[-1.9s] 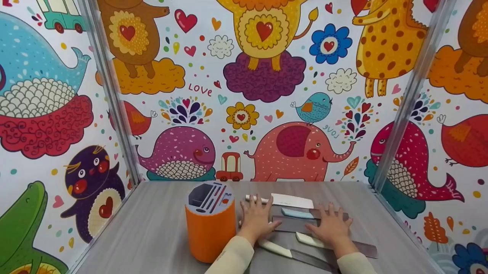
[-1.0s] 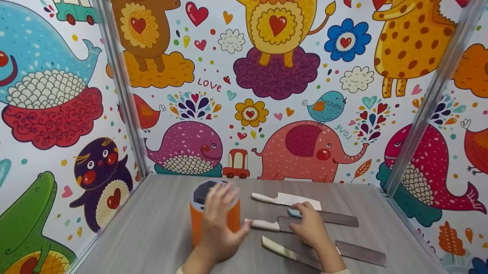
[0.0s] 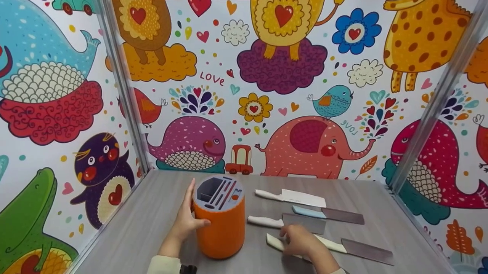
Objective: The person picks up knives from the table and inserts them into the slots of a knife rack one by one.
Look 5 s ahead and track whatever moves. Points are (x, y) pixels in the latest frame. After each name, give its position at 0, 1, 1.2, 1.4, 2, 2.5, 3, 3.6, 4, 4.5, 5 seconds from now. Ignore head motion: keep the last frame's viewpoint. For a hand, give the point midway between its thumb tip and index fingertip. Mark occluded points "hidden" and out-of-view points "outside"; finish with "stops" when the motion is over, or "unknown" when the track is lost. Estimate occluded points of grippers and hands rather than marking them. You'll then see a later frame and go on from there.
slim knife with cream handle: (295, 253) (292, 252) (288, 242) (289, 233) (286, 223) (272, 228) (259, 236) (257, 233) (251, 228) (249, 223) (235, 208)
left hand: (204, 200) (210, 200) (210, 200) (210, 200) (203, 195) (199, 194) (248, 209) (264, 221) (256, 217) (254, 212) (240, 198)
right hand: (283, 250) (287, 251) (280, 242) (279, 230) (283, 214) (268, 219) (256, 231) (255, 230) (261, 224) (267, 199) (246, 219)

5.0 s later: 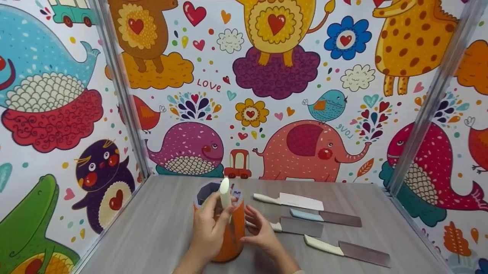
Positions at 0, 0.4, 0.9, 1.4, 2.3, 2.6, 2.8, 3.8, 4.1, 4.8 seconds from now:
slim knife with cream handle: (228, 212) (218, 190) (215, 160) (219, 162) (223, 179) (224, 183) (224, 183) (226, 186) stops
left hand: (233, 202) (220, 179) (216, 151) (221, 151) (229, 167) (230, 173) (230, 174) (203, 208) (206, 212) (208, 212)

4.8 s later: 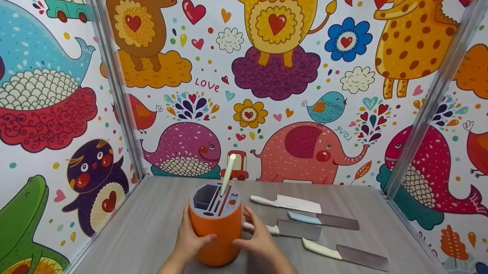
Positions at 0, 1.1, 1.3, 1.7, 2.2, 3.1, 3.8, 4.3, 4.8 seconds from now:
broad knife with cream handle: (341, 253) (340, 254) (341, 254) (341, 254) (340, 256) (307, 236) (290, 229) (281, 231) (265, 237)
right hand: (238, 224) (313, 247) (319, 249) (320, 252) (318, 249) (297, 225) (291, 217) (281, 220) (265, 229)

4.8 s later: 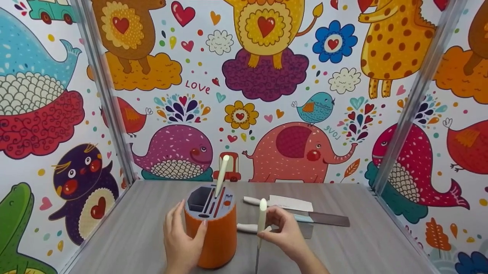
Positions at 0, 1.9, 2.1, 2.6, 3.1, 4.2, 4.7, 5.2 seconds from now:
broad knife with cream handle: (260, 236) (234, 250) (225, 243) (218, 238) (210, 233) (201, 197) (190, 166) (194, 169)
left hand: (194, 213) (240, 240) (230, 230) (221, 225) (212, 221) (199, 186) (190, 160) (196, 162)

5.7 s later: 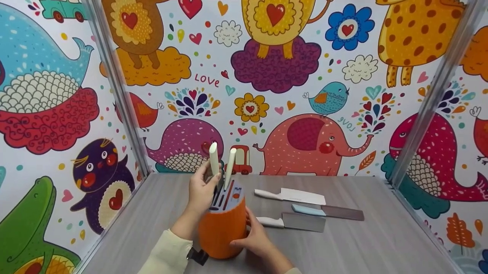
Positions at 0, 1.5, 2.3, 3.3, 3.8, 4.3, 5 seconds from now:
steel cleaver with white handle: (287, 221) (287, 221) (287, 221) (286, 228) (288, 219) (289, 210) (276, 209)
left hand: (217, 169) (204, 193) (209, 209) (208, 210) (210, 209) (209, 209) (205, 208)
right hand: (236, 223) (236, 223) (236, 224) (266, 235) unknown

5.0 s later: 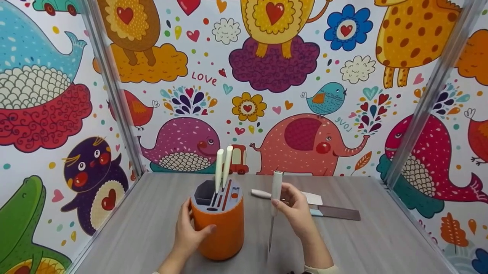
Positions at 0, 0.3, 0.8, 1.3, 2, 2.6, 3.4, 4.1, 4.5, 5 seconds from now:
steel cleaver with white handle: (274, 209) (263, 215) (242, 227) (235, 229) (230, 236) (228, 235) (220, 232) (209, 215) (205, 178) (209, 172)
left hand: (202, 208) (196, 207) (222, 227) (235, 229) (234, 230) (233, 227) (224, 223) (204, 200) (199, 170) (204, 165)
right hand: (272, 197) (259, 203) (239, 213) (233, 214) (227, 221) (245, 207) (236, 218) stops

